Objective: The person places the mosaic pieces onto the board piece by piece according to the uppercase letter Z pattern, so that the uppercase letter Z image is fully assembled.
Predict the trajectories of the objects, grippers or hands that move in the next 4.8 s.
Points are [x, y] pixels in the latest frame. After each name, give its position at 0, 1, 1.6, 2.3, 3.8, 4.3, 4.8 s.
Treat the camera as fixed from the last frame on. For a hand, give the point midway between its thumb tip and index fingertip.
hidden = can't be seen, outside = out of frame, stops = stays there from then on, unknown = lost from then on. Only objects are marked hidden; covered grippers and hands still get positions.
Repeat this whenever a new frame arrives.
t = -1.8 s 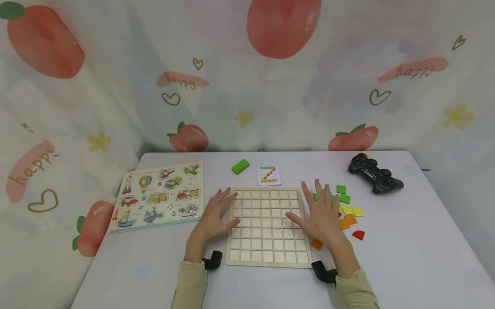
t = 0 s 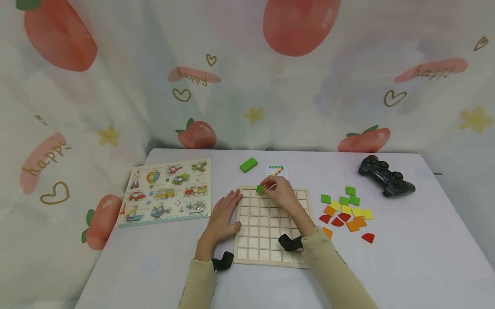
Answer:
green square tile: [326, 198] hidden [318, 193] [264, 192] stops
green square tile: [350, 191] [350, 191] [350, 191] [350, 191] [349, 189] [291, 186] [274, 193]
right hand: [272, 187] [314, 183] [326, 193] [273, 190] [358, 185] [302, 181] [281, 188]

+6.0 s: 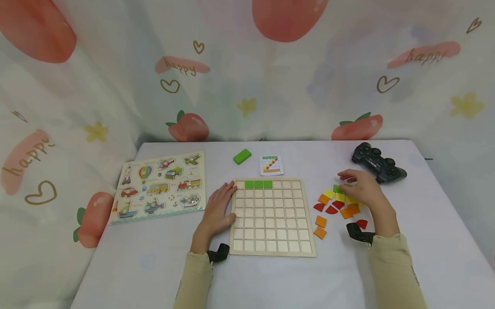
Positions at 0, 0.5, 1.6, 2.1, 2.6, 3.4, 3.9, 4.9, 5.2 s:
green square tile: [337, 189] [335, 188] [289, 178] [278, 184] stops
green square tile: [348, 189] [348, 189] [348, 189] [348, 189] [348, 189] [346, 186] [346, 184] [286, 183] [286, 183]
right hand: [345, 182] [343, 185] [300, 174] [287, 181] [286, 182] [347, 179] [351, 181] [294, 183] [293, 182]

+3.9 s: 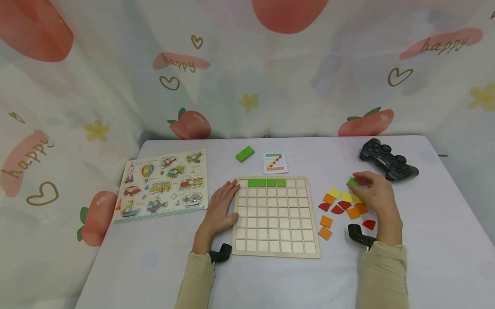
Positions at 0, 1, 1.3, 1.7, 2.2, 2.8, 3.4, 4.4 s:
green square tile: [353, 183] [290, 182] stops
yellow square tile: [335, 193] [335, 193] [335, 193] [335, 193] [334, 189] [334, 184] [324, 189] [303, 184]
right hand: [358, 180] [298, 182] [297, 181] [298, 182] [331, 184] [340, 184] [331, 188] [309, 182]

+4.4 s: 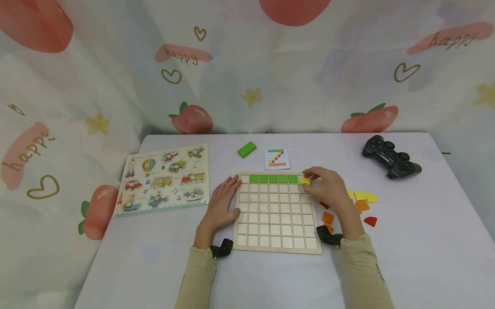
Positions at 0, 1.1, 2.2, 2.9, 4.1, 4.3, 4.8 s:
yellow square tile: [306, 181] [283, 188] stops
yellow square tile: [350, 195] hidden [342, 186] [283, 195] [274, 197] stops
right hand: [311, 179] [333, 181] [349, 186] [290, 195] [353, 191] [367, 197] [368, 192]

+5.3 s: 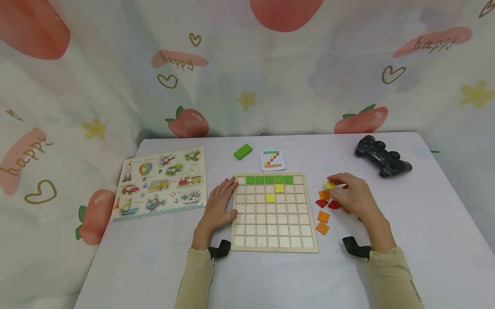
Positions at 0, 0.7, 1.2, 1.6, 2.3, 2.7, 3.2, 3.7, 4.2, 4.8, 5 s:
yellow square tile: [330, 185] [262, 207] stops
yellow square tile: [365, 192] [365, 192] [365, 192] [365, 192] [366, 191] [345, 187] [254, 216] stops
right hand: [336, 185] [267, 208] [266, 208] [322, 180] [373, 189] [350, 186] [263, 214] [258, 217] [296, 191] [337, 190] [333, 195]

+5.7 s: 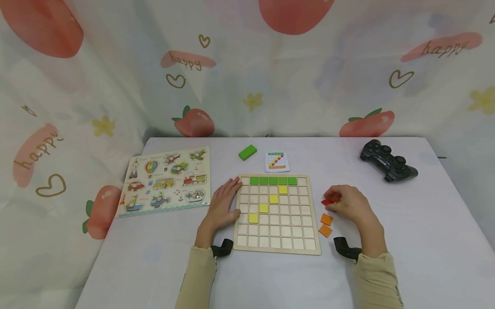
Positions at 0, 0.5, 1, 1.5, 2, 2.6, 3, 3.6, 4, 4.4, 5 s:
red quarter-circle tile: [326, 203] [314, 189] [293, 189] stops
red quarter-circle tile: [338, 208] [338, 208] [338, 208] [338, 208] [337, 208] [336, 208] [328, 202] [285, 200] stops
right hand: [332, 202] [319, 192] [303, 186] [303, 186] [320, 185] [345, 210] [338, 201] [294, 196] [295, 195] [291, 197] [297, 195]

